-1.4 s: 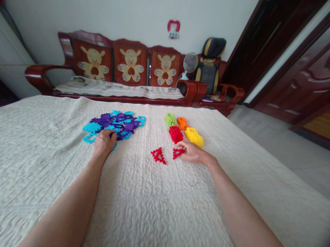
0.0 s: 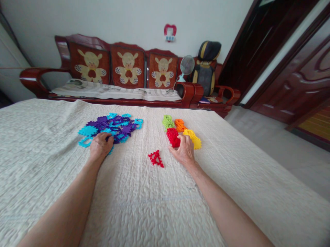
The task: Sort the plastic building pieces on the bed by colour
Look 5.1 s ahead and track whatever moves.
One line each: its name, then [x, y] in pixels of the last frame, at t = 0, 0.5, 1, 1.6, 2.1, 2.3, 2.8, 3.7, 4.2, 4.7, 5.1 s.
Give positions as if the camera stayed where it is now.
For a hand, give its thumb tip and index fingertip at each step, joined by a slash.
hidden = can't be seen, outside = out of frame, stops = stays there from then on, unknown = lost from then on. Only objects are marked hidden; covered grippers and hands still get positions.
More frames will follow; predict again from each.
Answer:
red triangle piece: [154, 157] [154, 157] [156, 157] [173, 152] [176, 143] [176, 143] [176, 144] hidden hidden hidden hidden
red triangle piece: [158, 161] [158, 161] [158, 161] [158, 161] [158, 161] [158, 161] [158, 161] [159, 161] [164, 154] [163, 155] [165, 153]
right hand: [171, 146]/[177, 137] [170, 147]/[171, 141] [153, 165]/[152, 152] [169, 158]/[173, 149] [171, 147]/[178, 139] [171, 147]/[178, 140] [171, 148]/[178, 140] [159, 163]/[154, 158] [165, 157]/[162, 149] [165, 157]/[161, 148] [167, 155]/[165, 149]

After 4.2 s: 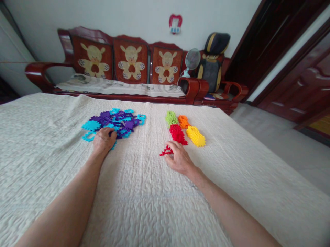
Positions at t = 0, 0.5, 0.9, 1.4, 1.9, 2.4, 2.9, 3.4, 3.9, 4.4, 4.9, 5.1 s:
red triangle piece: [167, 151] [166, 152] [168, 150] [179, 142] [179, 143] [181, 143] [181, 143] [181, 143] hidden hidden hidden hidden
left hand: [114, 132]/[116, 132] [114, 132]/[116, 132] [114, 132]/[116, 131] [114, 132]/[114, 131] [115, 132]/[115, 132] [115, 132]/[117, 132] [115, 132]/[117, 132] [114, 132]/[117, 132] [113, 131]/[113, 128] [140, 131]/[140, 123] [137, 121]/[138, 119] [140, 120]/[143, 119]
right hand: [168, 154]/[164, 145] [168, 154]/[164, 145] [170, 152]/[168, 145] [181, 146]/[180, 136] [181, 146]/[178, 137] [170, 156]/[163, 153] [170, 156]/[163, 154] [164, 151]/[158, 151] [157, 148]/[151, 147] stops

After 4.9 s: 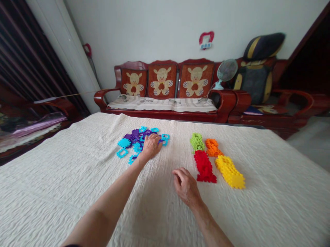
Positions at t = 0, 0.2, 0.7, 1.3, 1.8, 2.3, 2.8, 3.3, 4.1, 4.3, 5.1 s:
light blue square frame piece: [166, 137] [167, 138] [168, 139] [174, 144] stops
light blue square frame piece: [164, 143] [166, 142] [168, 145] [175, 150] stops
small light blue toothed piece: [143, 129] [143, 129] [143, 129] [145, 129] [146, 128] [147, 125] [152, 127] [137, 130] [167, 152] [170, 156] hidden
light blue pentagon frame piece: hidden hidden hidden hidden hidden hidden hidden [154, 154] [171, 160] [178, 162] [176, 165]
light blue solid toothed piece: hidden hidden hidden [153, 138] [153, 138] [153, 138] [153, 138] [153, 138] [153, 138] [154, 137] [142, 143]
left hand: [161, 142]/[162, 140] [163, 141]/[166, 138] [166, 142]/[167, 140] [147, 129]/[149, 126] [143, 132]/[146, 126] [144, 125]/[148, 122] [149, 125]/[152, 122] [137, 130]/[139, 126] [157, 151]/[164, 145] [151, 139]/[156, 136] [143, 145]/[144, 142]
right hand: [178, 176]/[172, 174] [178, 176]/[172, 175] [178, 176]/[173, 174] [171, 165]/[165, 159] [163, 160]/[158, 156] [165, 157]/[162, 151] [166, 153]/[166, 145] [153, 145]/[153, 144] [168, 156]/[169, 157] [174, 154]/[175, 149] [156, 131]/[158, 130]

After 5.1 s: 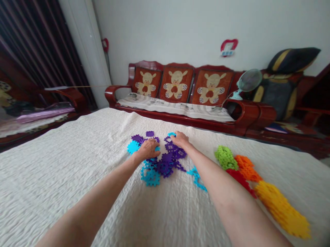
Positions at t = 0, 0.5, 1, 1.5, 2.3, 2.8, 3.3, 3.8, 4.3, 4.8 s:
light blue toothed plate: [172, 135] [172, 127] [201, 184] hidden hidden hidden hidden hidden hidden hidden
light blue solid toothed piece: [157, 148] [157, 146] [168, 161] [184, 185] [197, 180] hidden hidden hidden hidden hidden
light blue solid hexagon piece: [133, 147] [133, 147] [133, 147] [133, 147] [133, 147] [133, 147] [135, 145] [131, 151] [153, 156] [180, 161]
purple toothed piece: hidden hidden hidden hidden [167, 189] [158, 195] stops
left hand: [158, 151]/[159, 147] [158, 147]/[160, 144] [171, 165]/[174, 154] [183, 193]/[187, 180] [178, 177]/[178, 167] [150, 160]/[149, 152] [140, 151]/[134, 139] [135, 155]/[134, 145] [136, 151]/[137, 148] [183, 164]/[181, 154]
right hand: [172, 136]/[173, 135] [173, 133]/[170, 127] [198, 189]/[196, 174] [202, 205]/[200, 189] [206, 197]/[201, 186] [193, 194]/[189, 184] [194, 194]/[189, 185] [193, 194]/[189, 185] [193, 193]/[188, 185] [209, 198]/[208, 182]

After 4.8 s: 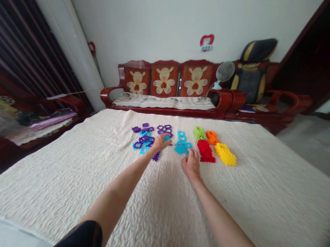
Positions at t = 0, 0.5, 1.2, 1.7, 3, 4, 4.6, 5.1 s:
light blue solid hexagon piece: [168, 139] [175, 144] hidden hidden hidden hidden hidden hidden
light blue toothed frame piece: hidden [158, 144] [159, 144] [161, 146] [163, 141] [165, 138] [165, 138] [186, 136]
light blue toothed frame piece: hidden hidden [144, 134] [144, 133] [151, 131] [159, 139] [162, 138] [177, 143]
left hand: [170, 141]/[169, 135] [158, 132]/[158, 128] [140, 133]/[141, 133] [139, 133]/[141, 133] [149, 133]/[150, 134] [158, 139]/[159, 139] [160, 141]/[163, 139] [159, 137]/[160, 135]
right hand: [187, 158]/[186, 149] [184, 157]/[181, 149] [161, 148]/[157, 143] [163, 149]/[159, 144] [163, 140]/[163, 138] [165, 137]/[165, 140] [163, 138]/[166, 137] [183, 137]/[184, 135]

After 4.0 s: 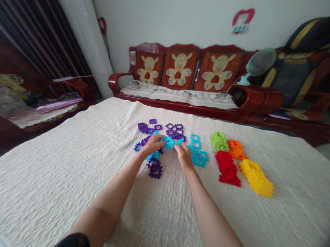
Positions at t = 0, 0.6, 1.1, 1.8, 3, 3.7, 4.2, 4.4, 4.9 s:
light blue toothed frame piece: [175, 143] [176, 144] [203, 143] [205, 147] hidden hidden hidden hidden hidden
light blue toothed frame piece: [167, 142] [171, 142] [189, 150] hidden hidden hidden hidden hidden hidden
small light blue frame piece: [155, 134] [155, 134] [155, 134] [154, 133] [153, 129] [149, 145] stops
left hand: [167, 143]/[167, 142] [169, 146]/[173, 144] [168, 141]/[169, 138] [150, 131]/[151, 130] [149, 128]/[149, 127] [145, 152]/[149, 150] [145, 150]/[148, 150] [146, 150]/[148, 150] [142, 146]/[145, 143]
right hand: [176, 143]/[175, 146] [173, 143]/[176, 142] [198, 144]/[199, 141] [173, 152]/[167, 149] [172, 151]/[167, 149] [166, 155]/[161, 152] [158, 154]/[156, 151] stops

